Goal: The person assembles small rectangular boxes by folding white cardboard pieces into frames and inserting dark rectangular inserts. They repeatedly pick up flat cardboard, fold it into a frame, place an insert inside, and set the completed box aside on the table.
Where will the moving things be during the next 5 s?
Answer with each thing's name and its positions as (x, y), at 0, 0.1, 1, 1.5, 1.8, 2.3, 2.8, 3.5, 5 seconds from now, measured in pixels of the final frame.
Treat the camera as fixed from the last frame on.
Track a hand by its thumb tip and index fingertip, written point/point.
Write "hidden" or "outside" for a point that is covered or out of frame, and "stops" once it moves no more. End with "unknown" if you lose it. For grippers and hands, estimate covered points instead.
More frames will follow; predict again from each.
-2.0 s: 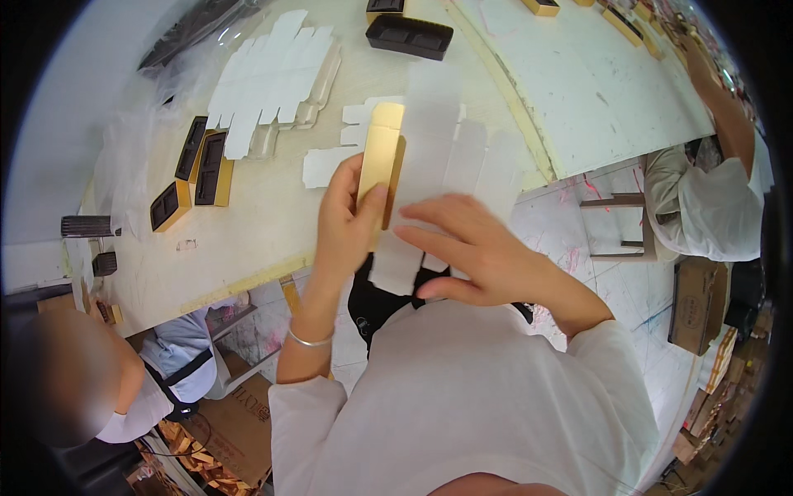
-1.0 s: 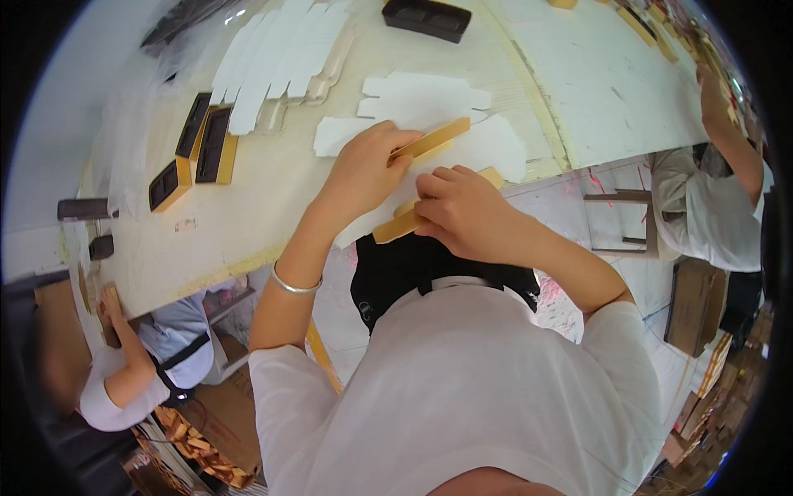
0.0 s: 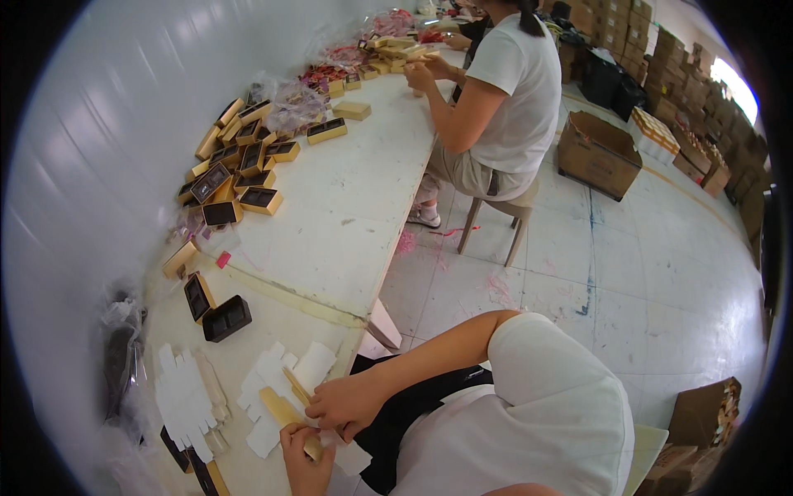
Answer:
white and gold cardboard box blank: (301, 412) (303, 413) (295, 412) (288, 412) (288, 410) (288, 407) (295, 419) (285, 420) (287, 419)
left hand: (328, 442)/(317, 427) (336, 453)/(323, 436) (328, 426)/(325, 424) (323, 431)/(306, 416) (313, 425)/(298, 417) (326, 429)/(318, 431) (301, 437)/(296, 433) (322, 434)/(307, 434) (333, 441)/(319, 437)
right hand: (343, 434)/(335, 425) (341, 433)/(337, 422) (372, 417)/(317, 423) (314, 417)/(306, 408) (328, 426)/(319, 418) (343, 423)/(330, 426) (316, 388)/(291, 400) (323, 421)/(318, 419) (336, 424)/(328, 427)

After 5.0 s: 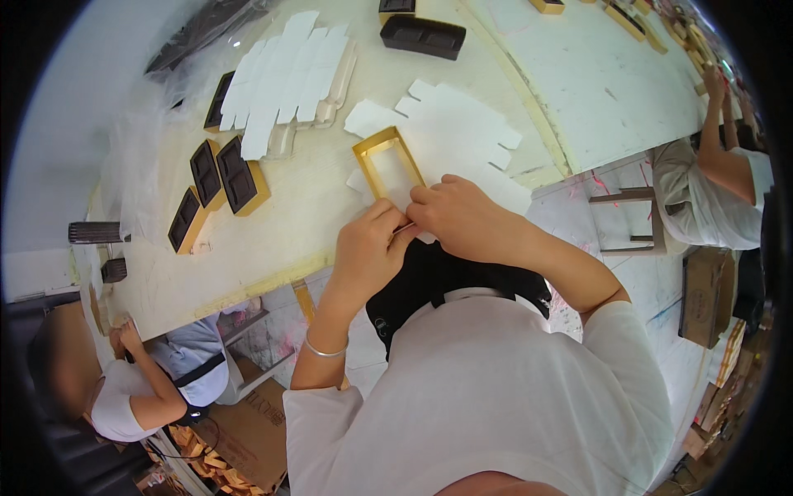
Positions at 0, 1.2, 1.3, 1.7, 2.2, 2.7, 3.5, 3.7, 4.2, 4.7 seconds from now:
white and gold cardboard box blank: (394, 177) (440, 174) (443, 177) (457, 181) (456, 184) (449, 189) hidden hidden hidden hidden
dark plastic tray insert: (423, 36) (446, 52) (483, 113) (459, 168) (456, 177) (450, 182) hidden hidden hidden hidden
white and gold cardboard box blank: (444, 139) (444, 139) (444, 139) (444, 139) (444, 139) (444, 139) (444, 160) (445, 165) (437, 168) (436, 170)
left hand: (417, 241)/(407, 224) (423, 212)/(398, 158) (424, 211)/(399, 152) (438, 212)/(423, 152) (429, 216)/(418, 144) (421, 214)/(417, 148) (445, 251)/(426, 189) (442, 257)/(434, 199) (429, 247)/(423, 220) (424, 221)/(416, 202)
right hand: (438, 228)/(429, 224) (489, 20)/(485, 44) (496, 58)/(493, 82) (481, 120)/(474, 104) (526, 183)/(500, 169) (498, 239)/(473, 174) (484, 178)/(465, 114) (490, 224)/(473, 196) (479, 236)/(475, 205) (472, 208)/(466, 192)

